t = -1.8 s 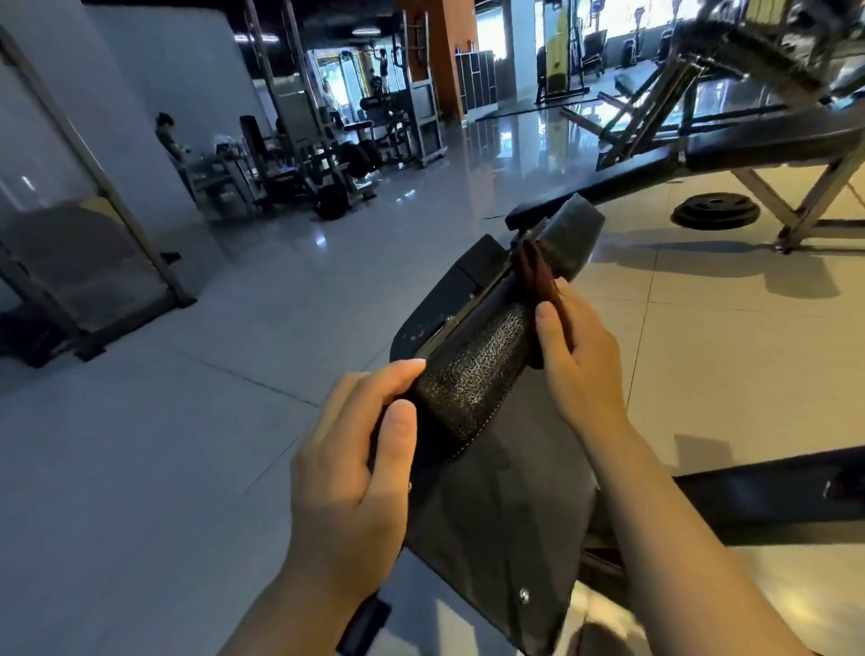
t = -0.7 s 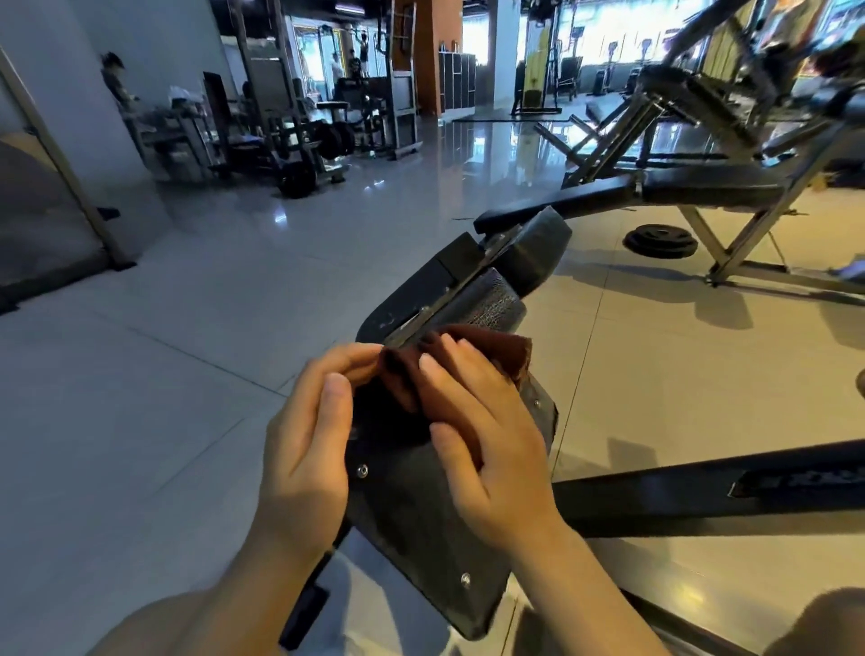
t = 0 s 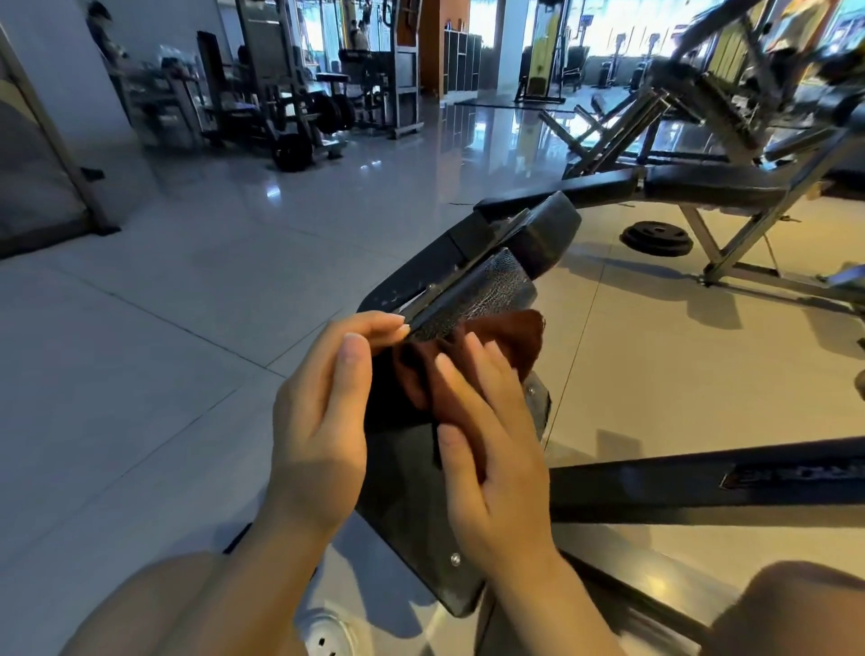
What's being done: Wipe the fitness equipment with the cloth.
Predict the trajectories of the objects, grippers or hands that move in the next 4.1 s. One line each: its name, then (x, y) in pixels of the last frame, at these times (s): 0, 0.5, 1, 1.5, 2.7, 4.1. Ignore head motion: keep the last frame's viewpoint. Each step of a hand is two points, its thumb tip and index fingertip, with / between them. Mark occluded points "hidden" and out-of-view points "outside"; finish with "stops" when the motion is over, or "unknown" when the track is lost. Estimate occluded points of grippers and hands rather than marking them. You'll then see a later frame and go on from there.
dark reddish-brown cloth: (466, 349) (509, 275) (491, 312) (458, 370) outside (160, 484)
left hand: (352, 341)/(401, 323) (357, 358)/(406, 332) (353, 355)/(402, 330) (352, 375)/(385, 329) (342, 491)/(341, 456) (274, 500)/(225, 432)
right hand: (446, 414)/(440, 354) (513, 307)/(509, 267) (499, 347)/(501, 294) (424, 424)/(412, 356) (373, 527)/(351, 514) (226, 480)/(123, 502)

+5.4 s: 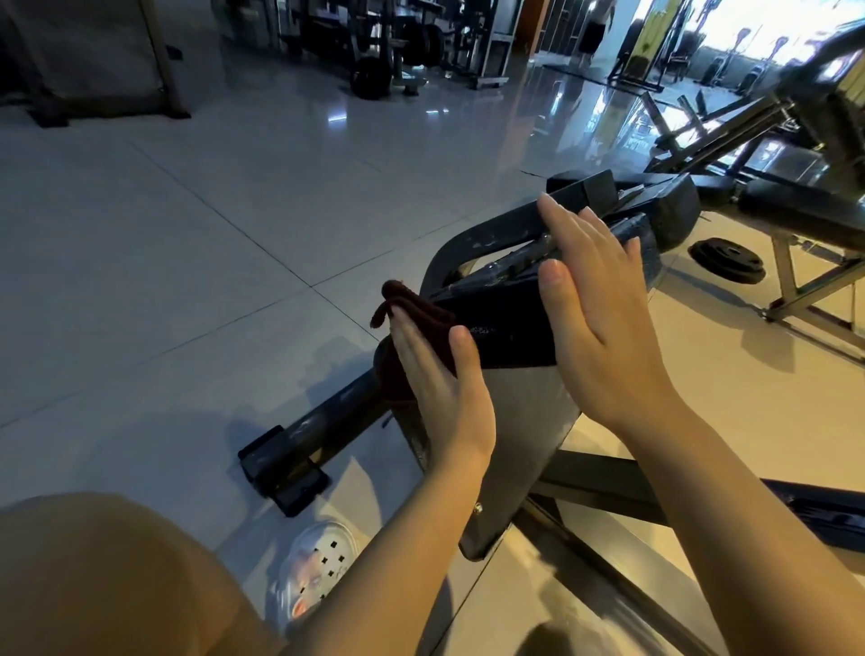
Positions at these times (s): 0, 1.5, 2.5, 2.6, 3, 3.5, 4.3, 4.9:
dark reddish-brown cloth: (422, 325) (443, 386) (426, 351) (454, 360) (415, 337) (419, 342) (396, 447) (448, 506)
left hand: (456, 325)/(392, 296) (539, 395)/(506, 322) (502, 365)/(454, 312) (530, 374)/(491, 310) (465, 339)/(414, 318) (447, 346)/(415, 326) (368, 343)/(392, 343) (460, 416)/(487, 384)
right hand: (553, 256)/(542, 195) (560, 256)/(557, 194) (563, 253)/(563, 193) (562, 254)/(564, 192) (560, 252)/(559, 195) (565, 251)/(561, 189) (480, 340)/(477, 279) (527, 443)/(540, 420)

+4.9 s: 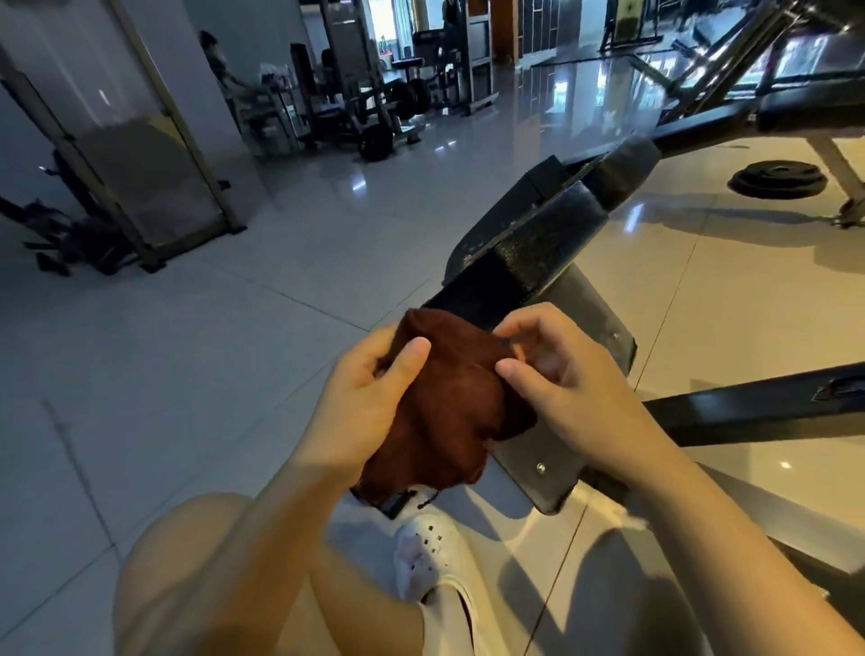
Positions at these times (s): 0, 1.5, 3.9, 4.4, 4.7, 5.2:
dark reddish-brown cloth: (443, 403) (584, 371) hidden (582, 281) (553, 300) (555, 310)
left hand: (427, 342)/(445, 323) (566, 278)/(572, 264) unknown
right hand: (494, 360)/(490, 339) (597, 318)/(597, 335) unknown

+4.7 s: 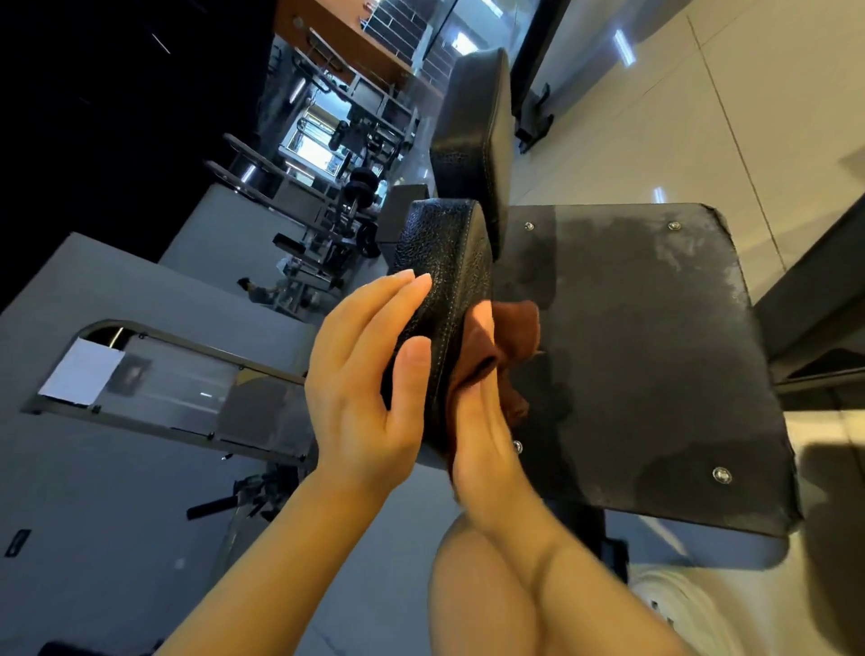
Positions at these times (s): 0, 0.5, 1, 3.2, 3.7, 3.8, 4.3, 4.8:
dark reddish-brown cloth: (497, 349) (500, 370) (506, 290) hidden hidden hidden (510, 391) (540, 449)
left hand: (411, 316)/(416, 274) (414, 315)/(411, 276) (397, 337)/(405, 285) unknown
right hand: (463, 346)/(462, 310) (458, 381)/(466, 325) (482, 270)/(480, 260) unknown

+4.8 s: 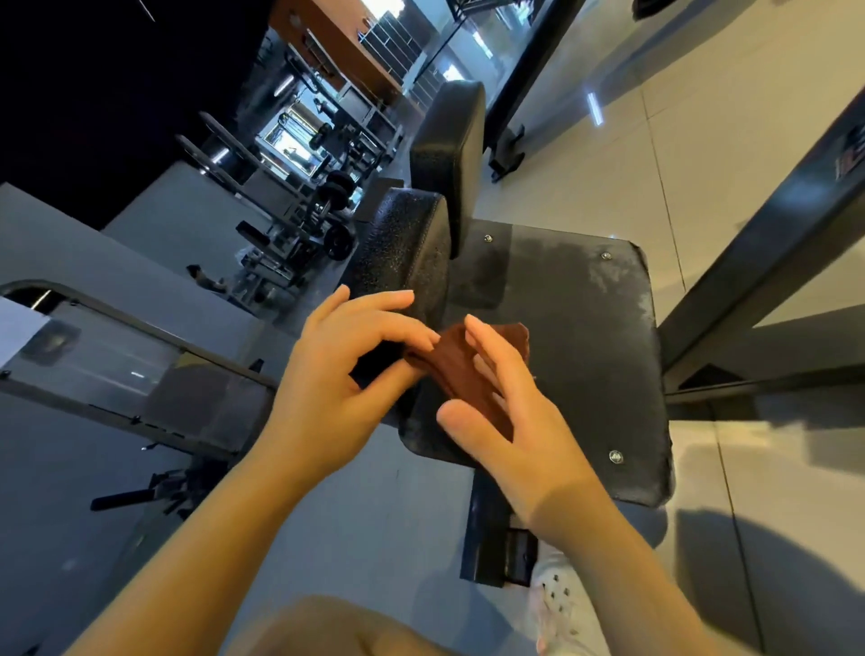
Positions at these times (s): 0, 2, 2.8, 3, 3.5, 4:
dark reddish-brown cloth: (466, 368) (445, 226) (445, 259) (444, 349) (405, 200) (395, 336)
left hand: (424, 353)/(437, 339) (364, 308)/(373, 258) (354, 302)/(366, 253) (355, 289)/(363, 251) (303, 271)/(335, 224) (308, 275)/(344, 238)
right hand: (429, 406)/(454, 314) (424, 243)/(444, 192) (432, 244)/(443, 224) (403, 333)/(434, 304) (412, 173)/(430, 143) (361, 349)/(398, 283)

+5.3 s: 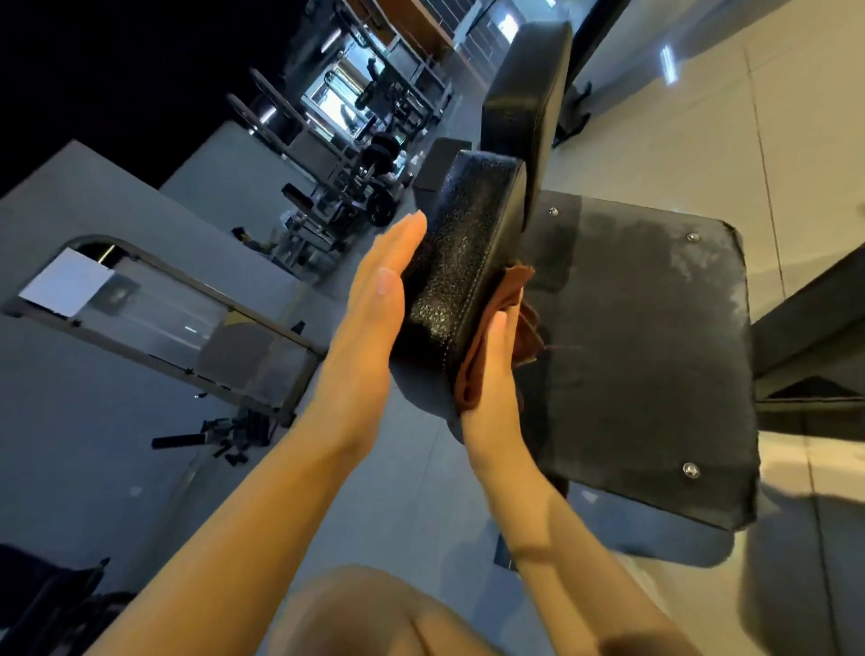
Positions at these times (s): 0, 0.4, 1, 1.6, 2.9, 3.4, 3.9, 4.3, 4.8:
dark reddish-brown cloth: hidden hidden outside (441, 641) (469, 525) (322, 527) (300, 427) (379, 335) (414, 343)

